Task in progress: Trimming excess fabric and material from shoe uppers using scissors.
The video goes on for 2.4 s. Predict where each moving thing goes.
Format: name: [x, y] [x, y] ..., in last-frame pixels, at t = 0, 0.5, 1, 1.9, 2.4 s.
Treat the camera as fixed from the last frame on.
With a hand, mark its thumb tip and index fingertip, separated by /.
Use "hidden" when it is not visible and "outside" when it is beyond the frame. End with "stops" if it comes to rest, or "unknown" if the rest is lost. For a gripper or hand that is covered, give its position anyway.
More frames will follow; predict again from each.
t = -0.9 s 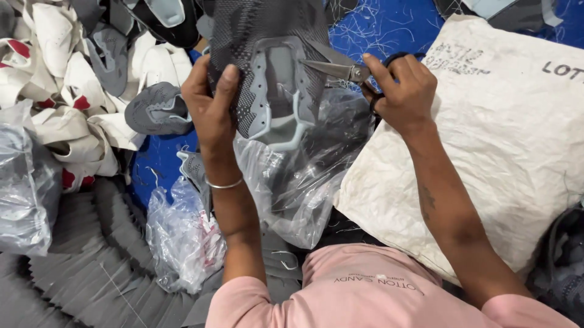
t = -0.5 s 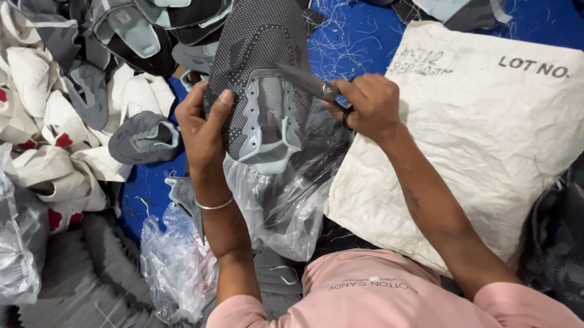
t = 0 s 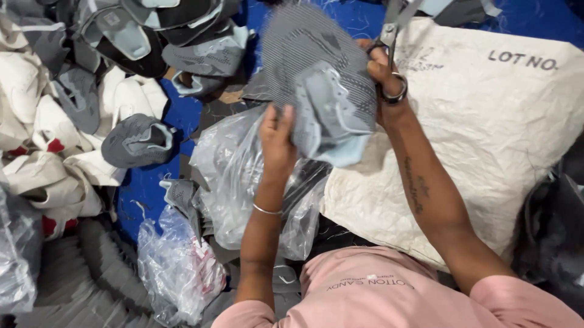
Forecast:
grey knit shoe upper: [319, 87] [345, 134] [259, 75] [336, 49] [366, 51]
black-handled metal scissors: [390, 38] [385, 59] [390, 53] [393, 77] [430, 32]
left hand: [284, 110]/[283, 97] [317, 117]/[311, 97] [292, 106]/[276, 101] [346, 87]/[347, 74] [352, 92]/[357, 64]
right hand: [365, 65]/[355, 47] [374, 105]/[367, 78] [369, 73]/[376, 46] [402, 94]/[399, 77] [417, 58]/[410, 49]

